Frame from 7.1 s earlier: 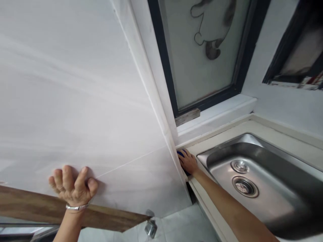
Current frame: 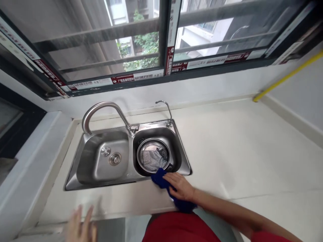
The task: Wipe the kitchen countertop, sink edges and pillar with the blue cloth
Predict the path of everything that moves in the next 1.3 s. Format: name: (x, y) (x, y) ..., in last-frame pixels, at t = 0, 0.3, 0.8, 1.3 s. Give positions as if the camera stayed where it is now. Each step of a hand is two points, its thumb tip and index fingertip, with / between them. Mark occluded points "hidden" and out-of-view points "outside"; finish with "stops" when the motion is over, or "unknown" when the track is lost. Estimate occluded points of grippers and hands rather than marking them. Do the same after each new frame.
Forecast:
blue cloth: (171, 190) (197, 187) (193, 164) (181, 126)
left hand: (100, 212)/(99, 201) (108, 189)/(106, 183) (108, 188)/(107, 184) (114, 193)/(114, 190)
right hand: (172, 187)/(163, 177) (200, 186)/(188, 178) (192, 159)/(184, 150) (179, 121)/(177, 115)

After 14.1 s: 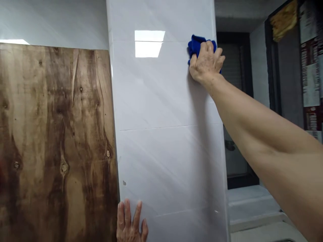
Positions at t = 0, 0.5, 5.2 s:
blue cloth: (201, 48) (131, 50) outside
right hand: (194, 57)/(201, 48) (127, 64)/(125, 46) outside

